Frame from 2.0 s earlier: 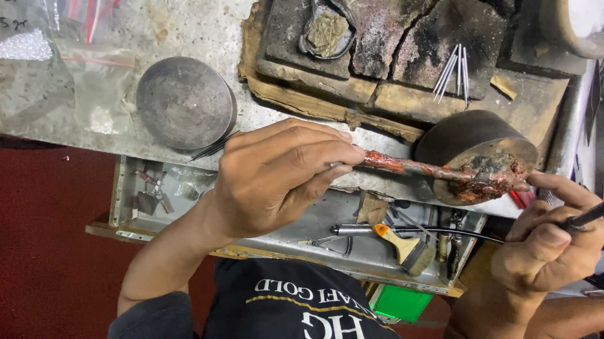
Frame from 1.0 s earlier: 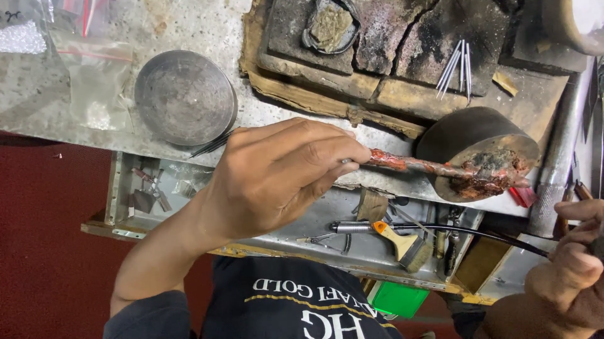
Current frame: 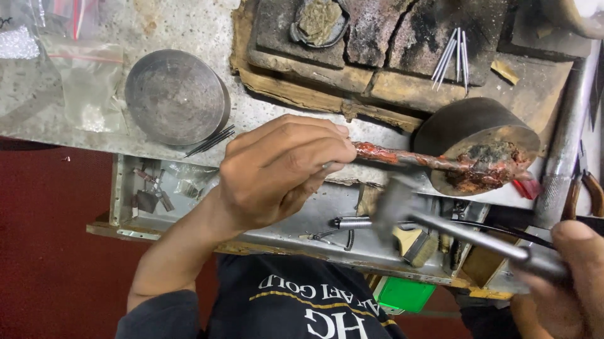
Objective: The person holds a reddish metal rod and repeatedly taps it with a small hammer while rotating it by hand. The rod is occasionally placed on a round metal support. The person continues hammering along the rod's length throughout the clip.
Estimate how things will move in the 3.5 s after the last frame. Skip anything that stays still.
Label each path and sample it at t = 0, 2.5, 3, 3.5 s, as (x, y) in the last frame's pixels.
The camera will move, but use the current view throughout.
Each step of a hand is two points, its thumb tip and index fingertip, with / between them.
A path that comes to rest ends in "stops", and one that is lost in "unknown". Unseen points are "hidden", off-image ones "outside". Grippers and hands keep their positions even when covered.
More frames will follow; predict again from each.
small steel hammer with black grip: (477, 237) (560, 211) (476, 222) (424, 250)
left hand: (336, 160)/(347, 151) (337, 168)/(350, 154) (335, 173)/(351, 155) (353, 173)/(356, 162)
right hand: outside/(498, 285) (573, 239)/(585, 198) (456, 305)/(433, 267) (466, 310)/(526, 240)

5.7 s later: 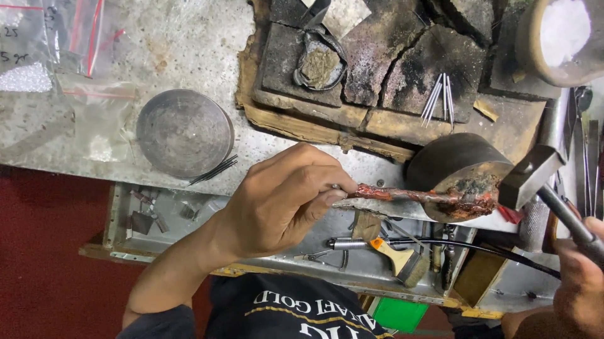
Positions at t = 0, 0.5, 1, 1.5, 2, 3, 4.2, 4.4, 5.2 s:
small steel hammer with black grip: hidden (536, 215) (431, 282) (434, 278) (471, 256) (556, 206) (555, 201) (554, 207) (546, 201)
thin steel punch: (336, 186) (341, 192) (345, 196) (350, 200) (335, 195) (333, 162) stops
left hand: (335, 194)/(349, 184) (342, 195)/(353, 187) (354, 201)/(351, 187) (348, 205)/(355, 185) (339, 202)/(352, 188) (338, 168)/(352, 166) (337, 173)/(351, 167) stops

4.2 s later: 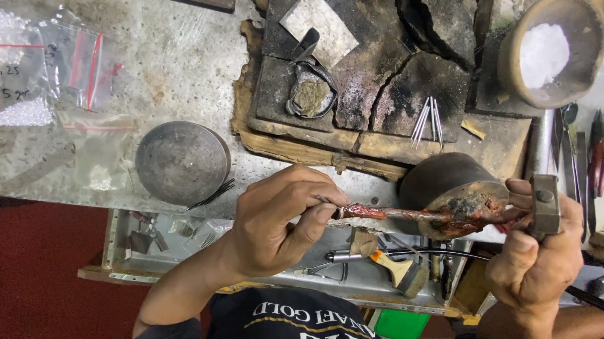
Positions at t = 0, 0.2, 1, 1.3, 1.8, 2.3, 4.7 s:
small steel hammer with black grip: (540, 221) (539, 227) (530, 221) (541, 234) (471, 247) (401, 263) (600, 226)
metal rod coated in red wax with a ring: (404, 215) (404, 213) (402, 212) (400, 214) (407, 215) (396, 216) (410, 227)
thin steel punch: (327, 201) (327, 201) (325, 200) (325, 218) (328, 218) hidden (330, 244)
left hand: (326, 209)/(340, 199) (326, 210)/(337, 199) (327, 208)/(339, 196) (327, 225)/(344, 207) (330, 225)/(344, 207) (333, 235)/(344, 218) (331, 248)/(334, 223)
right hand: (522, 237)/(510, 207) (528, 242)/(509, 223) (528, 240)/(515, 215) (529, 252)/(509, 230) (517, 318)/(519, 254) (467, 303)/(488, 238) (590, 250)/(590, 243)

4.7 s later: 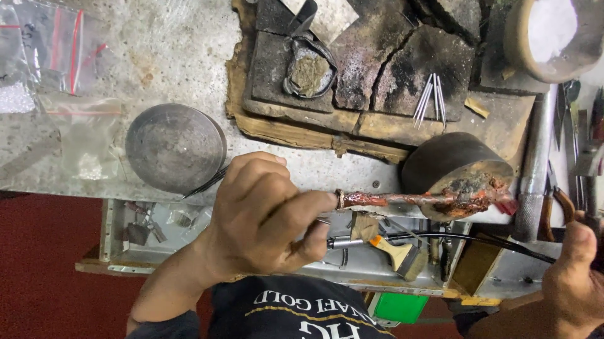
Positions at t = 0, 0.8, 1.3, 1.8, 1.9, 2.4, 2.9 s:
small steel hammer with black grip: (595, 200) (529, 206) (490, 224) (503, 218) (503, 218) hidden hidden
metal rod coated in red wax with a ring: (404, 200) (419, 207) (418, 205) (415, 207) (412, 206) (401, 211) (388, 207)
thin steel punch: (322, 220) (317, 228) (299, 225) (299, 210) (300, 200) (299, 200) (302, 186)
round metal block with wax residue: (457, 175) (457, 175) (457, 175) (457, 175) (457, 175) (451, 191) (438, 196)
left hand: (323, 224)/(327, 199) (335, 214)/(330, 202) (315, 218)/(314, 198) (309, 197)/(304, 183) (309, 193)/(300, 177) (304, 196)/(303, 189) (306, 186)/(302, 181)
right hand: (584, 224)/(585, 217) (532, 229)/(541, 226) (503, 233)/(515, 224) (493, 234)/(544, 219) (447, 230)/(540, 206) (410, 221)/(499, 182) (398, 234)/(479, 206)

